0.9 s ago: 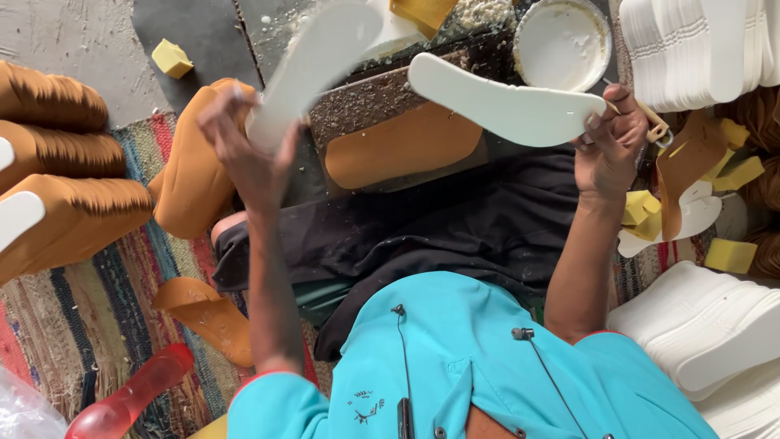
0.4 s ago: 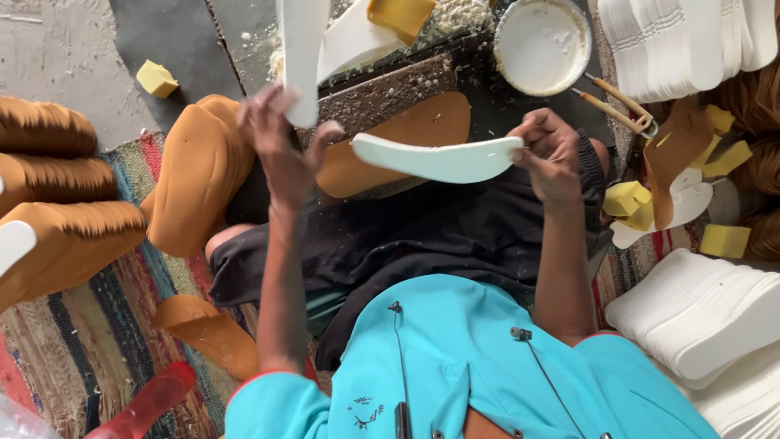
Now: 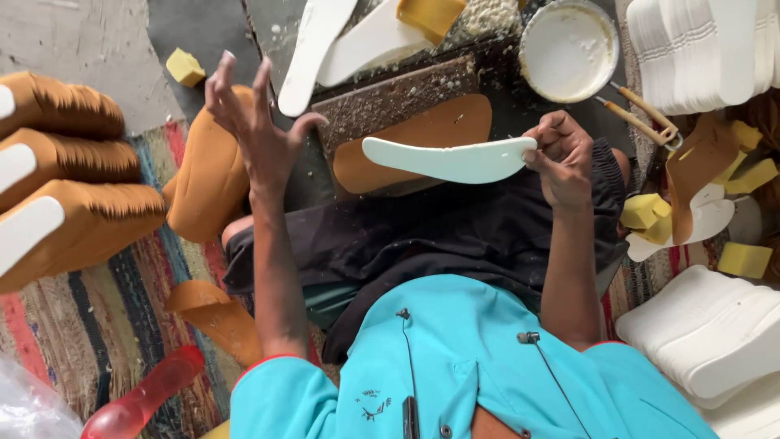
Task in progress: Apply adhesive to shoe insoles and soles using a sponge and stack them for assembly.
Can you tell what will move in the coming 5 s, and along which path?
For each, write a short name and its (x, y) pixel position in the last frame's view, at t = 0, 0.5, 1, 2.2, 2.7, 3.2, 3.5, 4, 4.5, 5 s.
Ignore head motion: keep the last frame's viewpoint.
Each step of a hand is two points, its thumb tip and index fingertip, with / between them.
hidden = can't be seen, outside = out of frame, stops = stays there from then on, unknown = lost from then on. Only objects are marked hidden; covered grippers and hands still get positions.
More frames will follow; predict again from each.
white insole: (448, 161) (451, 168) (428, 153) (411, 152) (415, 148) (421, 145) stops
orange-brown sole: (207, 173) (207, 173) (207, 173) (207, 173) (207, 173) (207, 173) (207, 173) (207, 173) (225, 147) (417, 190)
left hand: (323, 117)/(275, 70) (365, 166)/(361, 153) (356, 181)/(348, 177) (356, 175)/(334, 166) (383, 173)/(362, 155) (472, 290)/(474, 244) (445, 267)/(435, 232) (205, 140)/(193, 140) (204, 155)/(194, 155) (345, 216)/(360, 206)
right hand: (524, 153)/(541, 132) (525, 151)/(541, 132) (490, 135)/(511, 133) (457, 163)/(420, 142) (462, 166)/(430, 138) (531, 176)/(533, 165) (522, 185)/(528, 172) (446, 257)/(441, 265) (505, 180)/(512, 173) (436, 210)/(454, 161)

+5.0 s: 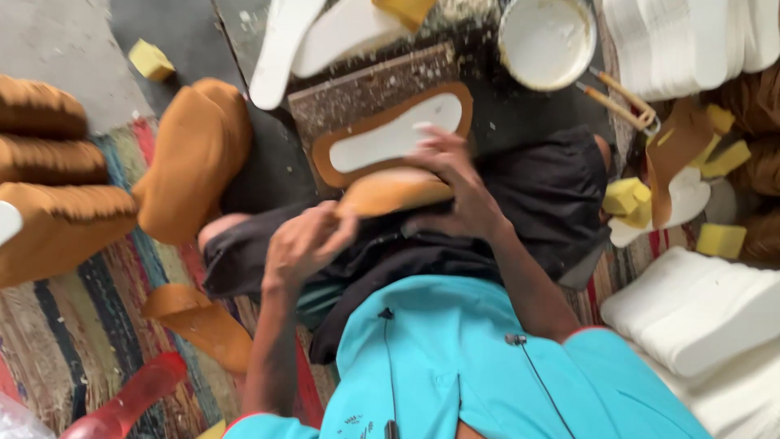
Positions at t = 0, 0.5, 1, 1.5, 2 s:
white insole: (280, 43) (280, 43) (280, 43) (280, 43) (243, 41)
orange-brown sole: (392, 193) (389, 135) stops
yellow glue sponge: (405, 10) hidden hidden hidden (420, 16)
left hand: (324, 218)/(338, 207) (332, 157)/(321, 142) (317, 159)/(308, 148) (277, 139)/(249, 137) (248, 72)/(208, 56)
right hand: (417, 207)/(432, 156) (457, 105)/(456, 99) (444, 107)/(453, 101) (515, 123)/(523, 132) (411, 17)/(422, 9)

